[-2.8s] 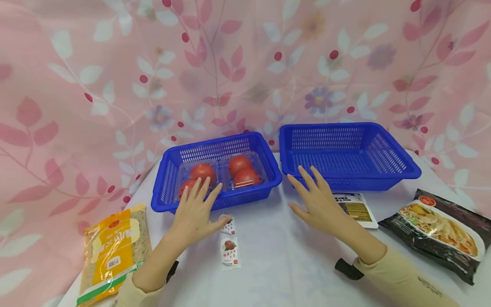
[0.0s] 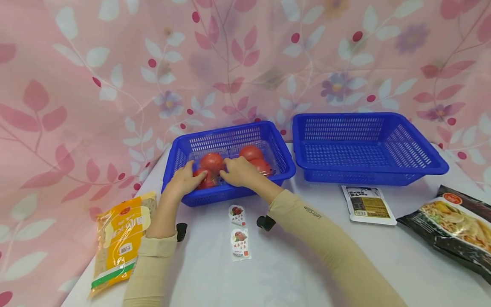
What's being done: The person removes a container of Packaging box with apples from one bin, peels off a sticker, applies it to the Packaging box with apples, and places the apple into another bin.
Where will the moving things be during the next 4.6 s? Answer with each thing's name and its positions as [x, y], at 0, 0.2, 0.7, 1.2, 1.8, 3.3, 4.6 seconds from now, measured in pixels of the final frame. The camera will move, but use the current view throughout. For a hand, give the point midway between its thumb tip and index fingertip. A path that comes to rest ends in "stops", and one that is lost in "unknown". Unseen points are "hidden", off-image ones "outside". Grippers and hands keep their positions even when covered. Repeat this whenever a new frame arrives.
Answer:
clear plastic box with two red fruits: [209, 169] [209, 169] [207, 168] [207, 168] [206, 168] [214, 150] [270, 159]
left hand: [196, 166] [195, 164] [194, 161] [194, 161] [193, 161] [204, 144] [259, 166]
right hand: [221, 168] [219, 164] [215, 162] [211, 162] [210, 161] [222, 141] [284, 154]

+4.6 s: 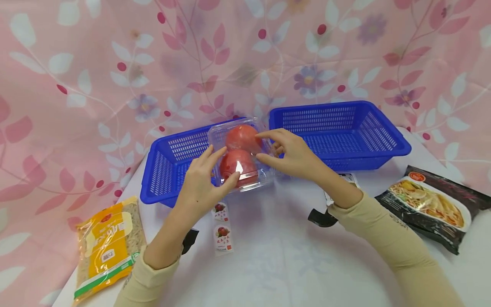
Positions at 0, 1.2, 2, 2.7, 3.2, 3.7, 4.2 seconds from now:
clear plastic box with two red fruits: [240, 154] [282, 206] [282, 216] stops
left hand: [231, 162] [273, 221] [271, 226] [263, 222] [228, 217] [221, 212] [219, 213]
right hand: [255, 149] [301, 204] [299, 215] [300, 214] stops

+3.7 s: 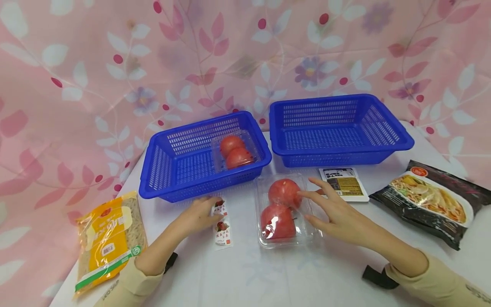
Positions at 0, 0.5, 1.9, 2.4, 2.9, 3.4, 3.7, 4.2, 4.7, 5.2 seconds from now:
sticker backing strip: [221, 223] [226, 222] [229, 227] [231, 228] [244, 212] [237, 219] [238, 219] [245, 225] [263, 228] [261, 228]
white fruit label sticker: [220, 207] [221, 206] [223, 213] [232, 209] [252, 198] [247, 204] [246, 202] [248, 206] [258, 208] [255, 207]
left hand: [220, 208] [219, 209] [219, 216] [233, 209] [257, 195] [259, 201] [257, 198] [259, 200] [264, 204] [263, 208]
right hand: [301, 206] [300, 207] [300, 212] [301, 211] [285, 204] [264, 196] [267, 198] [269, 196] [272, 194] [275, 196]

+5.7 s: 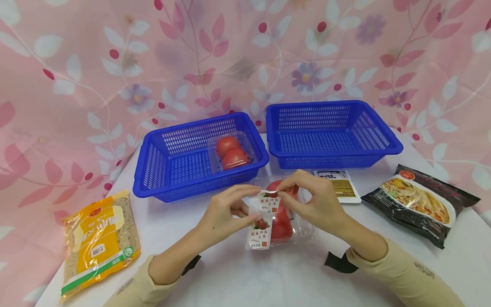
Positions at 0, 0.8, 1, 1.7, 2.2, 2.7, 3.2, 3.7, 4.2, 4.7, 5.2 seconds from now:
sticker backing strip: [259, 222] [237, 217] [234, 221] [232, 223] [229, 224] [234, 245] stops
white fruit label sticker: [269, 202] [277, 197] [278, 196] [279, 197] [278, 197] [278, 198] [276, 198] [276, 198] [280, 200] stops
left hand: [260, 207] [235, 208] [232, 211] [225, 214] [219, 219] [217, 217] [234, 211] [261, 212] [273, 207] [273, 211] [274, 213]

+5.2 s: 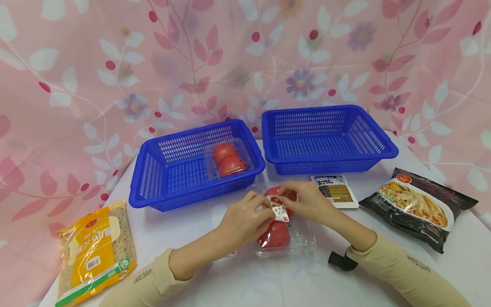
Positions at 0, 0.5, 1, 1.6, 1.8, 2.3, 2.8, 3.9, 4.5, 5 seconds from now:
left hand: [271, 220] [270, 220] [271, 220] [272, 227] [272, 230] [270, 232] [267, 230] [273, 225] stops
right hand: [279, 200] [278, 201] [279, 199] [278, 198] [277, 199] [278, 206] [285, 218] [282, 219] [280, 220] [285, 221]

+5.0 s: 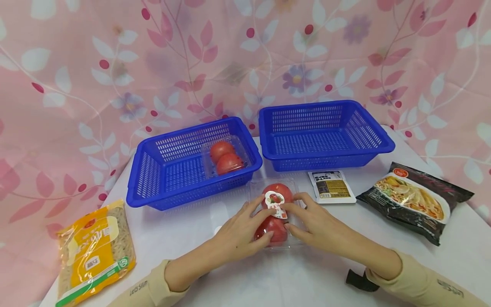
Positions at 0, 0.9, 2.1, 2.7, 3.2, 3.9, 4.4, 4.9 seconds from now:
clear plastic box with two red fruits: [275, 214] [284, 202] [317, 149] [329, 132] [334, 126] [328, 131] [327, 137] [329, 137]
white fruit label sticker: [275, 205] [286, 191] [321, 137] [333, 117] [337, 110] [332, 123] [331, 128] [333, 131]
left hand: [273, 223] [280, 211] [311, 148] [325, 127] [331, 121] [332, 134] [333, 139] [334, 143]
right hand: [282, 217] [293, 205] [333, 152] [347, 126] [352, 117] [347, 125] [344, 129] [345, 132]

